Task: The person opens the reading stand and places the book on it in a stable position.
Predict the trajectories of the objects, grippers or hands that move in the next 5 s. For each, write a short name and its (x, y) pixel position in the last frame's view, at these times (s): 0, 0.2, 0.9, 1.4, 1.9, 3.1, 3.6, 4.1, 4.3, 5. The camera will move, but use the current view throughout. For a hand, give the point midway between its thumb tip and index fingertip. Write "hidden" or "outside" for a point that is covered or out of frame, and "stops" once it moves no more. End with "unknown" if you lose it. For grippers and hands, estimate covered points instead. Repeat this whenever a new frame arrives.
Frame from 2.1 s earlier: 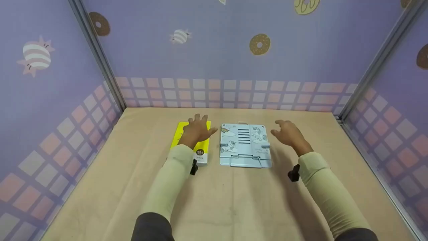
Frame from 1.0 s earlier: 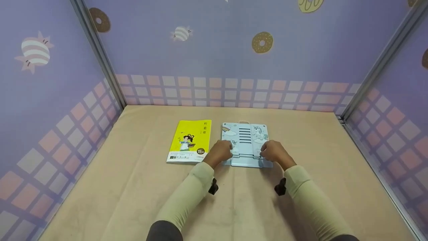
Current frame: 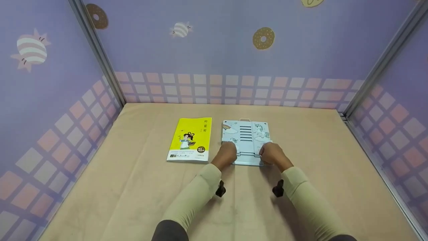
left hand: (229, 153) (230, 152) (232, 151) (233, 154) (228, 137) (225, 135) (224, 132) (225, 128) (223, 126) (222, 123)
right hand: (259, 156) (260, 156) (260, 155) (260, 156) (261, 142) (264, 143) (267, 136) (273, 132) stops

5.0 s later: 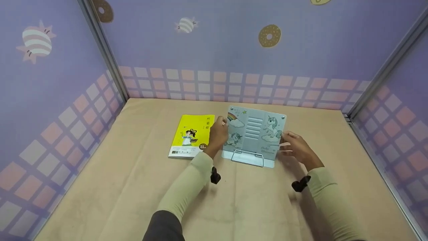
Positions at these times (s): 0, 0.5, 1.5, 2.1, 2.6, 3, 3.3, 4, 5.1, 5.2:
light blue unicorn reading stand: (253, 137) (254, 137) (251, 143) (243, 144) (242, 145) (239, 145) (239, 145) (240, 144) (245, 143) (247, 143)
left hand: (225, 120) (232, 112) (242, 103) (251, 103) (249, 103) (245, 103) (245, 102) (245, 103) (254, 104) (256, 106)
right hand: (277, 133) (278, 138) (255, 152) (243, 152) (268, 146) (282, 158) (281, 153) (263, 146) (251, 151) (251, 151)

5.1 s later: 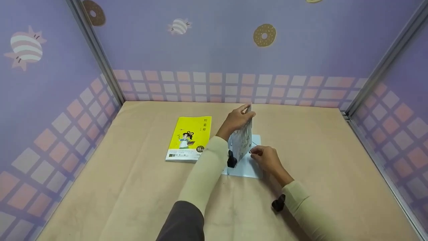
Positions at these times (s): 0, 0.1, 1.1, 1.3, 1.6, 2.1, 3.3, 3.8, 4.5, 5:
light blue unicorn reading stand: (242, 145) (244, 145) (251, 146) (251, 145) (251, 145) (250, 145) (251, 138) stops
left hand: (250, 105) (252, 106) (258, 109) (257, 108) (257, 108) (254, 108) (232, 111) (226, 118) (217, 117) (185, 125)
right hand: (249, 152) (248, 152) (249, 151) (247, 153) (243, 157) (243, 156) (274, 145) (278, 133) (270, 126) (237, 128)

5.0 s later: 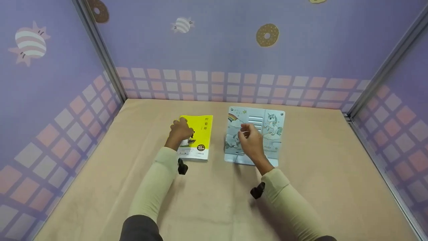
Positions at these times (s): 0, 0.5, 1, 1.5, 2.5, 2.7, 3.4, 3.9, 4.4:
yellow book: (192, 137) (192, 137) (192, 138) (193, 139) (199, 127) (204, 121) (230, 105) (245, 103) (256, 104)
left hand: (186, 123) (169, 137) (172, 138) (173, 139) (178, 129) (183, 125) (205, 111) (220, 109) (230, 111)
right hand: (238, 127) (214, 140) (206, 147) (209, 145) (216, 133) (222, 128) (247, 116) (263, 113) (274, 114)

